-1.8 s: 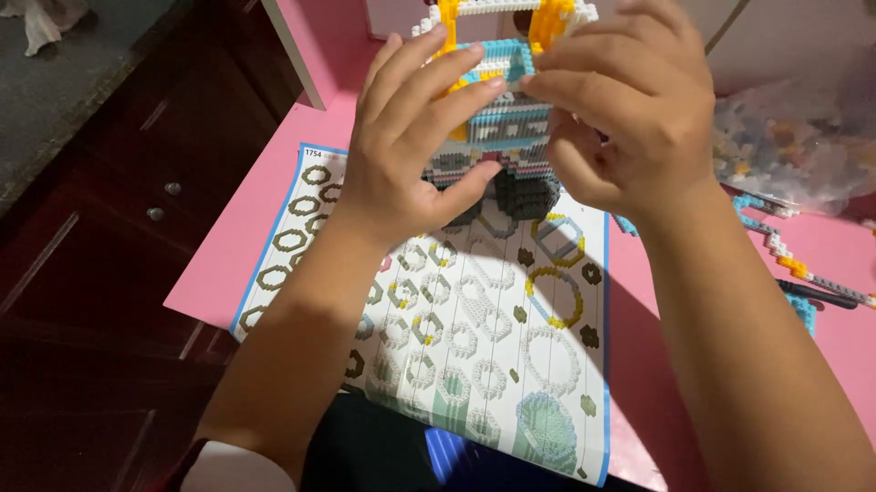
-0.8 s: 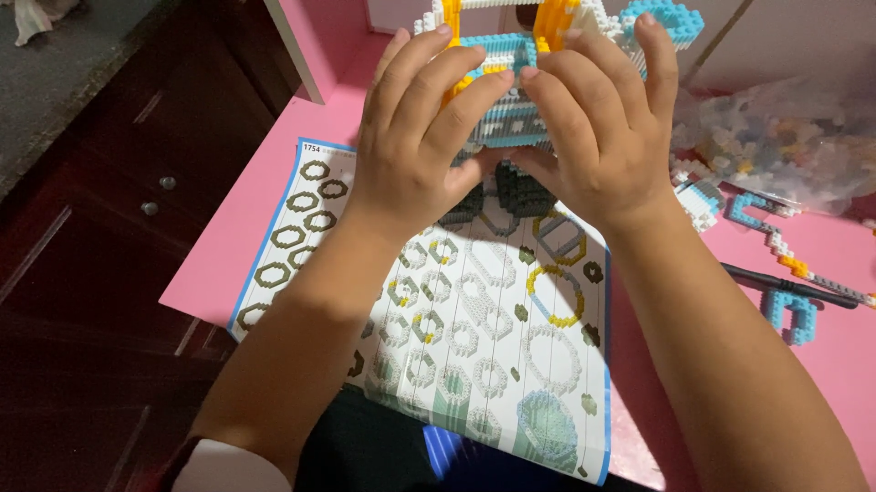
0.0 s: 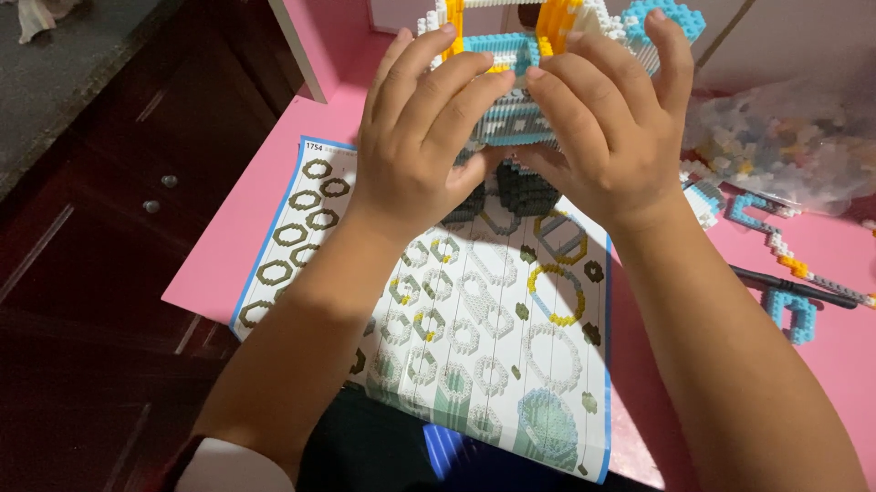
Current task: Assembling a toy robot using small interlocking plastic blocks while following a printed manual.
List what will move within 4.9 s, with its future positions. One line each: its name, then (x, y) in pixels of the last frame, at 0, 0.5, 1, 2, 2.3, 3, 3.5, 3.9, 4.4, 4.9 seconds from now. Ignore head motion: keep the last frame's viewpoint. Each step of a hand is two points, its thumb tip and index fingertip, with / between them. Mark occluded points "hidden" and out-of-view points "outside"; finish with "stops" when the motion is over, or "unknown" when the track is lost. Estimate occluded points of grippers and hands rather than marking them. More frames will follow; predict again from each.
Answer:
toy block robot: (506, 115) (513, 107) (518, 106) (548, 89) (560, 84) (550, 81) (552, 82) (552, 83) (551, 81) (534, 83)
left hand: (467, 110)/(502, 79) (503, 153)/(465, 30) (516, 127)/(505, 68) (532, 162)/(505, 46) (528, 121)/(539, 33) (531, 115)/(556, 71) (528, 122)/(537, 44) (525, 119)/(534, 53) (533, 120)/(504, 32) (547, 126)/(484, 3)
right hand: (500, 148)/(534, 79) (528, 121)/(567, 68) (537, 111)/(555, 70) (587, 79)/(623, 31) (572, 132)/(614, 34) (547, 123)/(575, 53) (543, 105)/(587, 65) (539, 112)/(588, 65) (521, 122)/(590, 60) (581, 108)/(629, 44)

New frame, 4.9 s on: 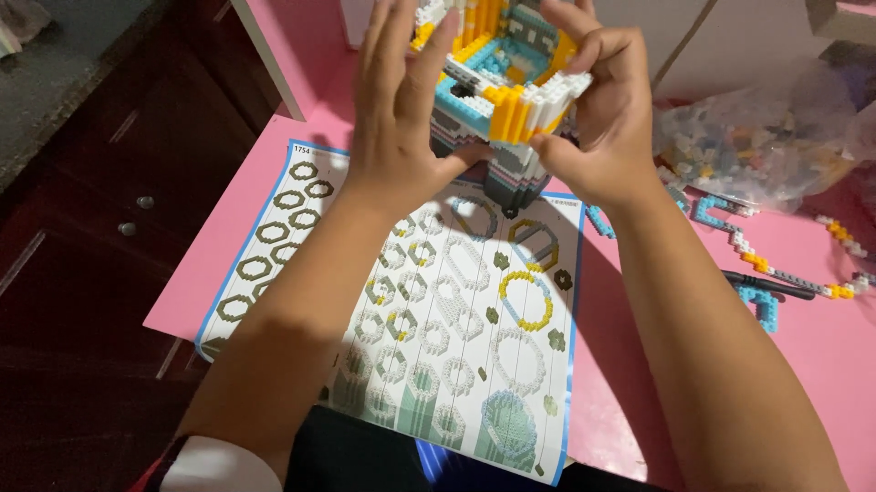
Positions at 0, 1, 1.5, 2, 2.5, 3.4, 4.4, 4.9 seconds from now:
toy block robot: (495, 101) (500, 90) (488, 82) (502, 80) (481, 64) (495, 108) stops
left hand: (515, 140)/(449, 26) (420, 124)/(466, 41) (461, 121)/(321, 9) (477, 144)/(445, 92) (499, 143)/(424, 58) (511, 186)/(428, 55) (504, 156)/(475, 85) (492, 164)/(472, 77)
right hand: (533, 127)/(577, 70) (506, 118)/(549, 67) (519, 114)/(559, 64) (563, 91)/(602, 5) (538, 56)/outside (509, 144)/(558, 87) (512, 138)/(520, 101) (556, 160)/(600, 55)

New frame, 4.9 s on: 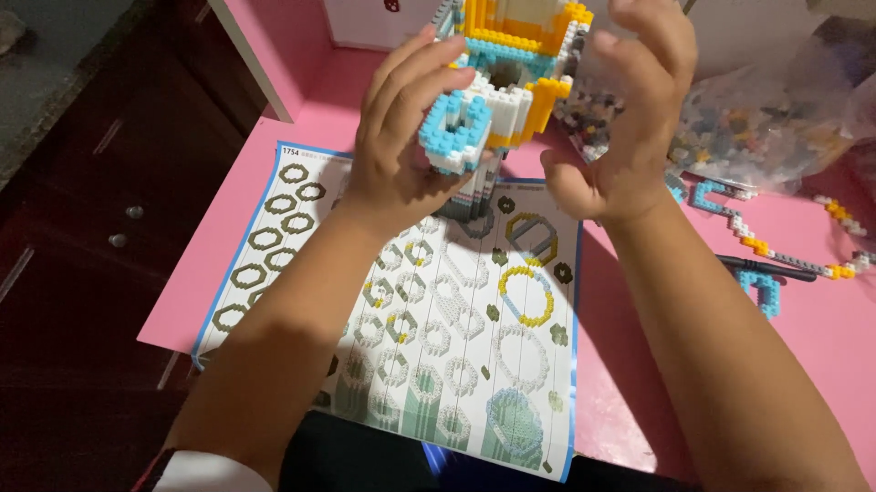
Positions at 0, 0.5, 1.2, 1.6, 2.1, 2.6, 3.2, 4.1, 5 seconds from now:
toy block robot: (493, 104) (474, 99) (467, 106) (463, 109) (465, 107) (480, 84) (524, 86) (471, 120) (480, 120)
left hand: (489, 162)/(464, 73) (470, 146)/(430, 29) (458, 134)/(432, 33) (461, 119)/(456, 58) (449, 113)/(456, 66) (453, 123)/(380, 14) (473, 148)/(421, 50) (453, 167)/(415, 91) (473, 138)/(450, 84)
right hand: (556, 155)/(598, 45) (505, 125)/(507, 65) (632, 72)/(620, 7) (495, 120)/(507, 56) (516, 85)/(509, 80) (553, 59)/(566, 29) (608, 73)/(646, 24) (507, 132)/(534, 92) (480, 146)/(523, 99)

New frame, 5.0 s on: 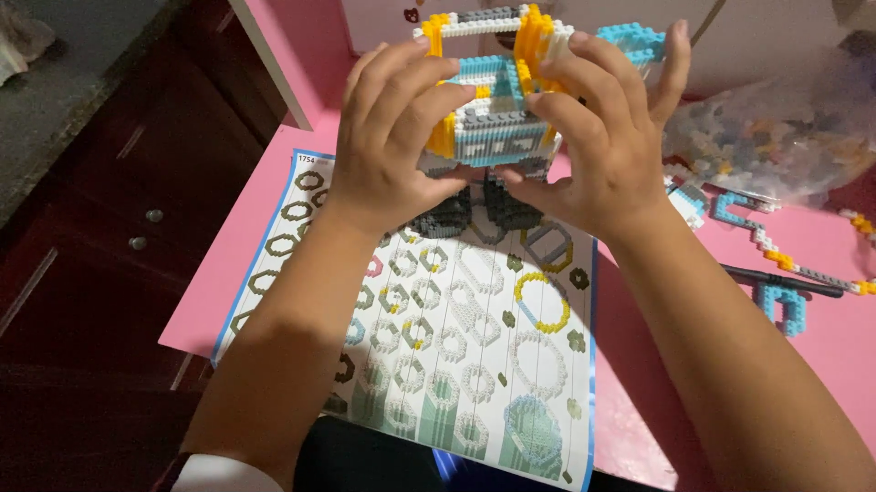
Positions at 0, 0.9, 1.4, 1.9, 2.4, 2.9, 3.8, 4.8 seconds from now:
toy block robot: (493, 126) (504, 114) (493, 116) (496, 117) (509, 129) (510, 130) (520, 121) (542, 119)
left hand: (485, 144)/(464, 91) (491, 166)/(433, 54) (485, 135)/(473, 87) (480, 155)/(437, 44) (517, 170)/(479, 96) (513, 158)/(481, 108) (556, 201)/(417, 43) (516, 239)/(435, 99)
right hand: (493, 151)/(536, 105) (547, 113)/(575, 63) (509, 125)/(517, 106) (527, 150)/(553, 113) (541, 194)/(556, 108) (512, 192)/(529, 124) (650, 67)/(639, 38) (662, 103)/(638, 75)

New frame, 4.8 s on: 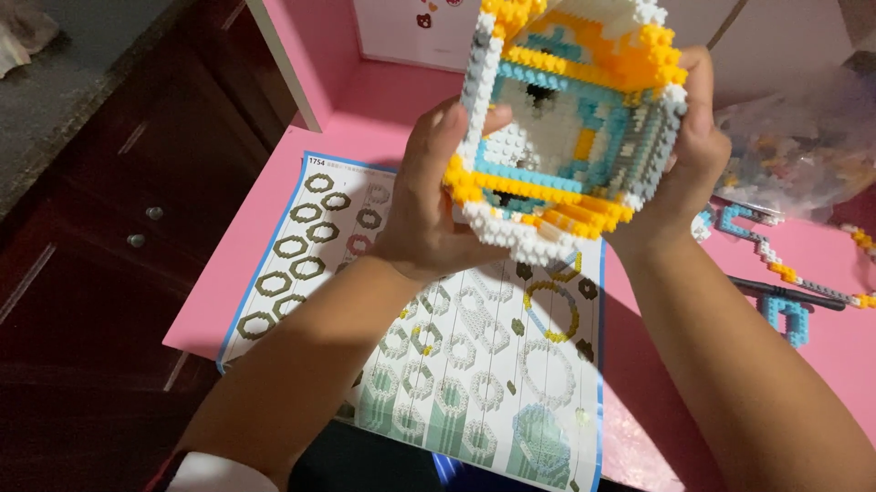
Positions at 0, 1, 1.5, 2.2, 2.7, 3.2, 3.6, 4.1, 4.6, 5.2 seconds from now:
toy block robot: (564, 134) (578, 129) (576, 129) (594, 142) (591, 140) (585, 134) (584, 133) (495, 124) (505, 123) (509, 124)
left hand: (531, 249)/(461, 111) (538, 192)/(539, 158) (548, 212)/(536, 149) (557, 218)/(572, 175) (551, 238)/(562, 170) (549, 222)/(554, 163) (546, 244)/(550, 158) (545, 181)/(416, 54) (545, 170)/(494, 99) (543, 169)/(494, 100)
right hand: (684, 123)/(658, 94) (563, 235)/(594, 256) (566, 227)/(579, 245) (594, 264)/(605, 271) (588, 256)/(591, 266) (594, 251)/(588, 259) (569, 249)/(567, 256) (518, 177)/(508, 89) (500, 150)/(506, 117) (500, 147)/(504, 120)

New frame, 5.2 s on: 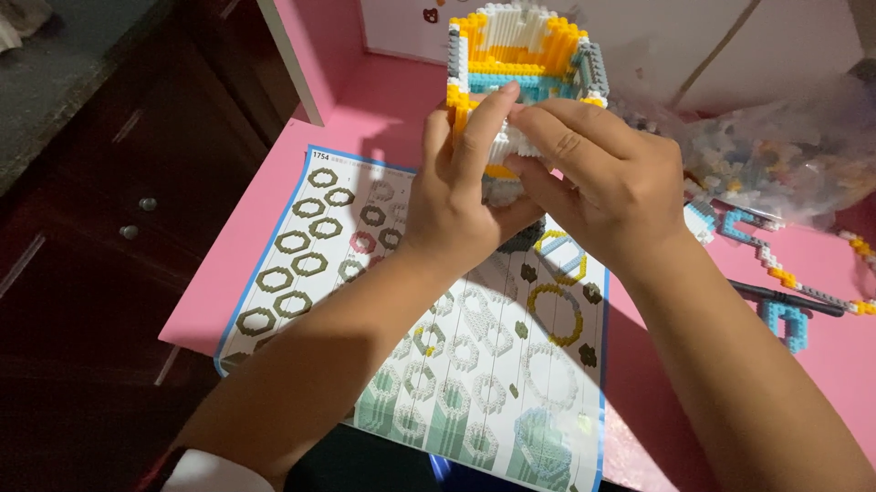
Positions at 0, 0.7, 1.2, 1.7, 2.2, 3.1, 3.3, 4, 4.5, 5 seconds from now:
toy block robot: (520, 123) (521, 129) (520, 127) (508, 116) (554, 134) (592, 136) (582, 143) (490, 148) (486, 163) (496, 185)
left hand: (552, 170)/(507, 98) (548, 181)/(452, 53) (532, 179)/(427, 44) (522, 185)/(465, 83) (537, 215)/(491, 85) (574, 245)/(500, 86) (559, 249)/(503, 93) (435, 168)/(463, 107) (419, 168)/(484, 95) (417, 228)/(498, 117)
right hand: (511, 146)/(517, 119) (628, 94)/(587, 62) (644, 80)/(646, 51) (617, 87)/(554, 97) (672, 102)/(596, 58) (690, 42)/(577, 45) (679, 53)/(599, 64) (650, 87)/(628, 131) (654, 173)/(573, 84) (697, 216)/(596, 201)

